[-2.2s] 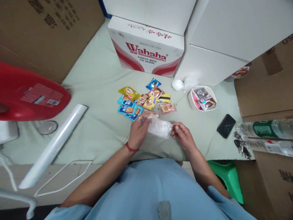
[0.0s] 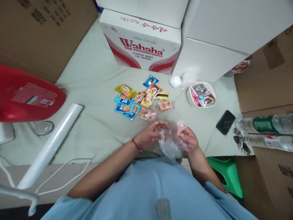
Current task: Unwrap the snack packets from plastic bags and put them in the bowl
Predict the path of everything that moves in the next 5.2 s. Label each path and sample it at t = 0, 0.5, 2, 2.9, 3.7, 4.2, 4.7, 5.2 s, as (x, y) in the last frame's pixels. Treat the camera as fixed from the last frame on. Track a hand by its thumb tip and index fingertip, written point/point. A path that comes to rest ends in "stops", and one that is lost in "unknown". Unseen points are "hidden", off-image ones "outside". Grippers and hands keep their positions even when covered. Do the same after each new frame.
clear plastic wrap sheet: (171, 142) (161, 136) (150, 134) (153, 134) (162, 137) stops
brown snack packet: (153, 90) (153, 90) (153, 90) (153, 90) (153, 90) (156, 91) (167, 140) (178, 114)
left hand: (165, 137)/(167, 125) (146, 146)/(150, 140) (141, 131)/(140, 136) (127, 137)/(120, 129) (144, 142)/(148, 131) (141, 141)/(146, 134) (144, 138)/(145, 131) (148, 146)/(148, 130)
right hand: (180, 134)/(178, 135) (179, 123)/(179, 123) (150, 133)/(146, 133) (179, 132)/(178, 126) (180, 102)/(178, 101) (159, 90)/(161, 88) (170, 145)/(167, 137) (178, 115)/(180, 111)

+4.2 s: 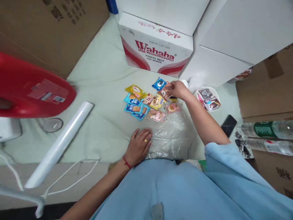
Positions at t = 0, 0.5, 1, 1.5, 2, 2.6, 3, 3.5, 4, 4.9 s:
clear plastic wrap sheet: (169, 137) (169, 137) (169, 137) (169, 137) (169, 137) (171, 133) (171, 128) (172, 130) (172, 130) (175, 130)
brown snack packet: (165, 93) (179, 141) (188, 116) (188, 139) (174, 134) (174, 134) (174, 134) (173, 132) stops
left hand: (150, 142)/(154, 135) (153, 138)/(154, 131) (156, 146)/(156, 131) (152, 148)/(153, 132) (144, 145)/(148, 131) (149, 140)/(152, 139) (149, 124)/(148, 120) (164, 140)/(169, 135) (167, 138)/(172, 133) (164, 118)/(165, 103)
right hand: (168, 93)/(170, 90) (182, 146)/(177, 138) (188, 118)/(189, 113) (191, 142)/(189, 142) (187, 145)/(181, 140) (192, 146)/(189, 146) (188, 121)/(184, 115) (168, 109)/(166, 111) (169, 116)/(167, 116) (173, 110)/(172, 113)

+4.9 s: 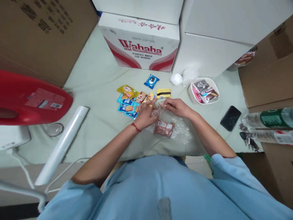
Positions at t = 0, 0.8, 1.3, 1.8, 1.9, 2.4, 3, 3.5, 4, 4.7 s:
clear plastic wrap sheet: (168, 126) (159, 125) (158, 126) (160, 127) (160, 126) (161, 126) (173, 125) (177, 131) (164, 123) (207, 83)
brown snack packet: (164, 129) (164, 126) (163, 127) (164, 126) (164, 126) (164, 125) (173, 126) (173, 127) (164, 124) (207, 83)
left hand: (157, 115)/(157, 99) (145, 123)/(147, 116) (154, 141)/(163, 137) (151, 128)/(155, 130) (144, 126)/(148, 130) (147, 128)/(148, 127) (166, 137)/(173, 127) (168, 136)/(175, 129) (162, 141)/(167, 134) (134, 146)/(139, 142)
right hand: (164, 106)/(164, 109) (167, 136)/(161, 132) (169, 121)/(166, 122) (168, 136)/(160, 137) (169, 137)/(160, 139) (165, 136)/(161, 136) (174, 133)/(171, 133) (186, 139)/(189, 133) (163, 122)/(165, 123) (215, 82)/(217, 79)

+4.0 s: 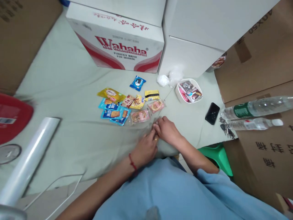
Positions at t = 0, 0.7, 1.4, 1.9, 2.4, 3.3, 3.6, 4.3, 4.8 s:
clear plastic wrap sheet: (156, 126) (192, 84) (186, 84) stops
brown snack packet: (156, 126) (192, 84) (186, 84) stops
clear plastic wrap sheet: hidden hidden (162, 80) (163, 81) (164, 77) (145, 125) (141, 129) (155, 126) (150, 128)
crumpled white plastic wad: (163, 80) (163, 80) (163, 80) (163, 81) (162, 77) (155, 86) (156, 78) (161, 79) (161, 79)
left hand: (155, 143)/(159, 136) (126, 155)/(131, 149) (125, 154)/(131, 150) (124, 154)/(130, 149) (119, 156)/(125, 151) (143, 128)/(143, 127) (141, 130)/(138, 130) (154, 130)/(152, 131) (138, 125)/(136, 129)
right hand: (154, 124)/(156, 125) (198, 83)/(200, 80) (169, 80)/(167, 81) (168, 80)/(167, 80) (168, 75)/(167, 76) (165, 95)/(163, 91) (163, 80)/(160, 81) (155, 121)/(156, 125) (163, 124)/(165, 127)

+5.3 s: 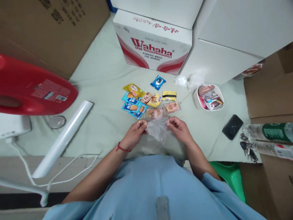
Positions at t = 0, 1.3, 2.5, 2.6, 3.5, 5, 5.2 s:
clear plastic wrap sheet: (157, 130) (162, 130) (151, 128) (151, 128) (162, 128) (153, 136) (154, 135)
left hand: (149, 123)/(146, 128) (138, 123)/(134, 125) (172, 125)/(173, 125) (172, 125)/(173, 125) (150, 120)/(147, 122) (132, 126)/(131, 133) (133, 137)/(129, 132)
right hand: (165, 124)/(166, 125) (184, 118)/(185, 122) (175, 131)/(176, 129) (176, 129)/(176, 130) (177, 124)/(171, 126) (175, 127)/(177, 129) (175, 128)/(177, 130)

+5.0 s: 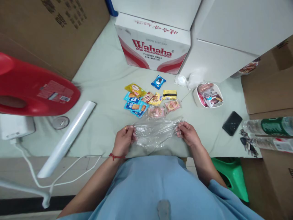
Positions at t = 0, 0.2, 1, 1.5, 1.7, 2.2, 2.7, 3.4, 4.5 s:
clear plastic wrap sheet: (156, 133) (156, 132) (163, 134) stops
pink clear snack packet: (157, 112) (157, 112) (157, 112) (157, 112) (157, 112) (157, 112) (157, 112) (168, 117) (162, 129)
pink clear snack packet: (173, 106) (173, 106) (173, 106) (173, 106) (173, 106) (173, 106) (173, 106) (173, 106) (181, 108)
left hand: (135, 124)/(134, 131) (136, 135)/(132, 131) (145, 138)/(145, 136) (146, 142)/(149, 129) (147, 143)/(150, 131) (148, 147)/(149, 132) (148, 150)/(151, 136) (144, 135)/(147, 124) (147, 148)/(144, 126)
right hand: (177, 124)/(179, 126) (177, 125)/(179, 128) (191, 122)/(188, 121) (176, 128)/(172, 125) (182, 107)/(177, 106) (165, 102)/(161, 95) (160, 108)/(159, 104) (168, 121)/(169, 119) (182, 110)/(185, 111)

